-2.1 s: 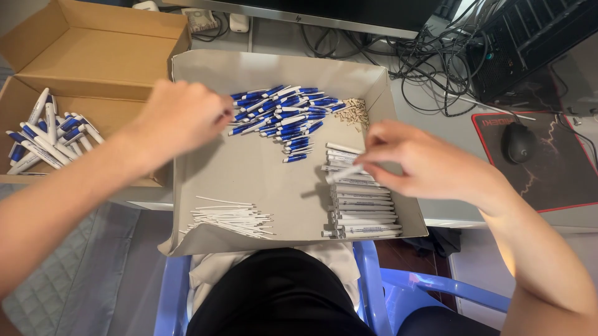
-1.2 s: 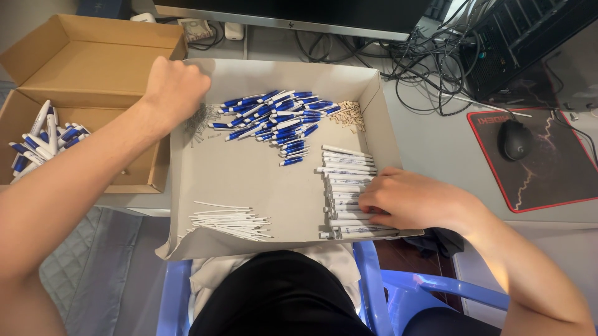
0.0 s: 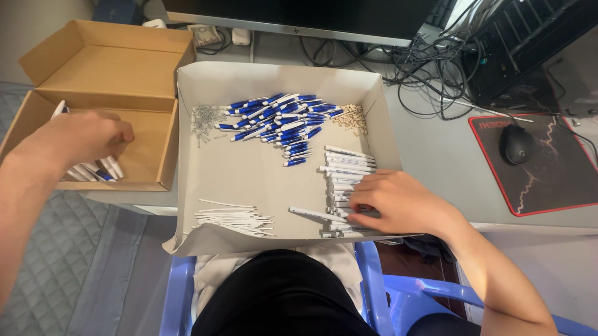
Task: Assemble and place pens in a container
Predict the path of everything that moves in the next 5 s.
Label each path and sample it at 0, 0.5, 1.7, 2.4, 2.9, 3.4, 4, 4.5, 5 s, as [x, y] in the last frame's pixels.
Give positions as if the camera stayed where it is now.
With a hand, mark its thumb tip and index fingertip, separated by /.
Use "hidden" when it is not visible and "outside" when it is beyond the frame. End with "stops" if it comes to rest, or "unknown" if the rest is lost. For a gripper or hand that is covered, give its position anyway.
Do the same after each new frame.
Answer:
white ballpoint pen body: hidden hidden [155, 73] [304, 167] [303, 171] [306, 169] [302, 168] [304, 172] [303, 174]
left hand: [113, 138]/[123, 147] [92, 144]/[112, 156] [139, 84]/[144, 76] [288, 174]/[299, 162] [265, 184]/[269, 173] [269, 182]/[276, 174] [273, 183]/[282, 161] [274, 176]/[281, 173] [273, 176]/[270, 183]
right hand: [348, 217]/[362, 214] [345, 206]/[357, 208] [346, 192]/[359, 201] [336, 176]/[325, 166] [346, 162]/[340, 175] [347, 158]/[340, 174] [344, 160]/[348, 184] [342, 165]/[347, 188] [341, 167]/[353, 189]

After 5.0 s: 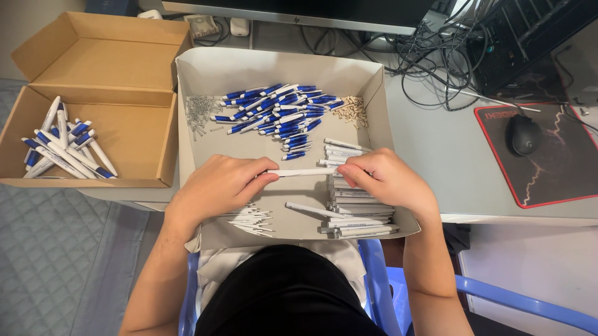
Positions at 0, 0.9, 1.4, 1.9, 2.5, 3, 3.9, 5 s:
left hand: [272, 175]/[269, 182] [271, 178]/[280, 166] [270, 173]/[278, 171] [275, 179]/[286, 166] [269, 174]/[282, 161] stops
right hand: [341, 164]/[354, 186] [341, 167]/[345, 186] [341, 164]/[342, 183] [342, 165]/[345, 183] [343, 164]/[351, 186] [345, 169]/[339, 170] [343, 166]/[342, 180] [345, 163]/[345, 181]

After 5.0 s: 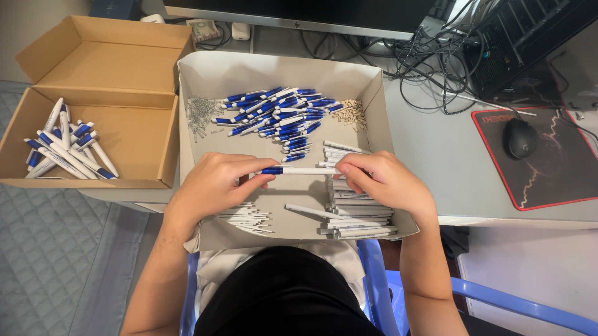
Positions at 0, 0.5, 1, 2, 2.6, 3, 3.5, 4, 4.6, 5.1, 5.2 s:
white ballpoint pen body: [303, 171] [302, 170] [304, 171] [305, 173] [305, 172] [308, 174] [315, 164] [337, 152] [331, 180] stops
blue pen top with clip: hidden hidden hidden hidden hidden hidden [266, 153] [256, 155] [332, 87] [358, 91] [359, 91]
left hand: [266, 174]/[280, 162] [267, 175]/[280, 162] [268, 176]/[281, 163] [267, 169]/[264, 189] [268, 175]/[276, 174] [266, 169]/[262, 187] [258, 158]/[265, 159] [249, 160]/[254, 147] [323, 90]/[322, 81] [332, 76]/[342, 89] [333, 76]/[343, 88]
right hand: [344, 165]/[344, 183] [343, 168]/[334, 174] [343, 176]/[336, 169] [340, 175]/[331, 171] [341, 173]/[332, 171] [341, 175]/[331, 170] [346, 172]/[335, 168] [361, 165]/[347, 160] [356, 182]/[353, 180] stops

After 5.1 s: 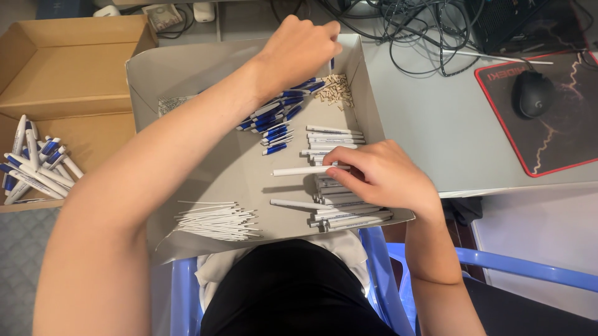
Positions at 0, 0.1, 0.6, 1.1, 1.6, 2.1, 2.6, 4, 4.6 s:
white pen barrel: [301, 204] [301, 204] [301, 204] [301, 204] [301, 204] [301, 208] [308, 194] hidden hidden
white ballpoint pen body: [306, 171] [305, 171] [305, 171] [304, 171] [301, 165] [302, 165] [312, 153] [290, 178] [315, 164]
blue pen top with clip: [332, 62] [332, 62] [285, 67] [250, 74] hidden hidden hidden hidden hidden
left hand: [300, 49]/[313, 62] [301, 48]/[313, 61] [264, 61]/[263, 61] [240, 79]/[232, 65] [249, 167]/[247, 162] [268, 209]/[267, 198] [274, 191]/[274, 183] [256, 180]/[246, 195] [211, 179]/[203, 194]
right hand: [333, 168]/[330, 169] [332, 169]/[331, 168] [332, 168]/[331, 169] [328, 169]/[328, 168] [331, 165]/[320, 165] [333, 165]/[323, 165] [342, 160]/[325, 160] [290, 180]/[275, 174] [315, 167]/[305, 165]

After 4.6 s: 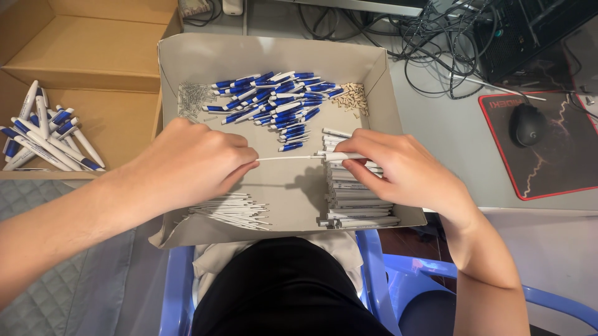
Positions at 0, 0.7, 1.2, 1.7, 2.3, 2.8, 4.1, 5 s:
white ballpoint pen body: [348, 157] [340, 157] [351, 151] [346, 153] [338, 154] [352, 179] hidden hidden
thin white ink refill: [283, 158] [281, 161] [252, 179] [244, 190] [232, 206] [232, 206] hidden hidden
left hand: [243, 161]/[232, 175] [236, 165]/[226, 178] [211, 178]/[195, 185] [209, 192]/[205, 185] [266, 154]/[258, 166] [155, 80]/[164, 92] [219, 171]/[218, 171] [77, 146]/[93, 145]
right hand: [347, 160]/[337, 157] [332, 162]/[321, 158] [344, 155]/[334, 153] [337, 157]/[328, 155] [326, 160]/[316, 153] [353, 184]/[352, 180] [354, 202]/[365, 200] [352, 183]/[355, 191]

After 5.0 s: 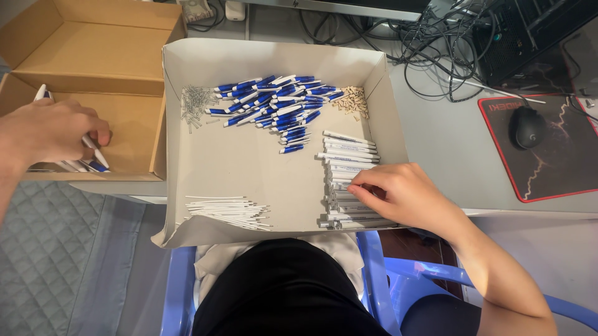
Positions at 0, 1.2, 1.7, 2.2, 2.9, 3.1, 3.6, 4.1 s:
blue and white ballpoint pen: [95, 151] [265, 164] [299, 166] stops
left hand: [83, 150]/[98, 149] [268, 165]/[270, 162] [267, 174]/[276, 160] [259, 171]/[271, 164] [265, 180]/[276, 159] [263, 176]/[274, 165] [259, 175]/[270, 181] [265, 167]/[265, 181]
right hand: [354, 188]/[357, 195] [331, 183]/[323, 163] [346, 162]/[344, 170] [345, 163]/[343, 168] [344, 161]/[345, 173] [343, 159]/[350, 177] [341, 163]/[352, 179] [341, 164]/[343, 177]

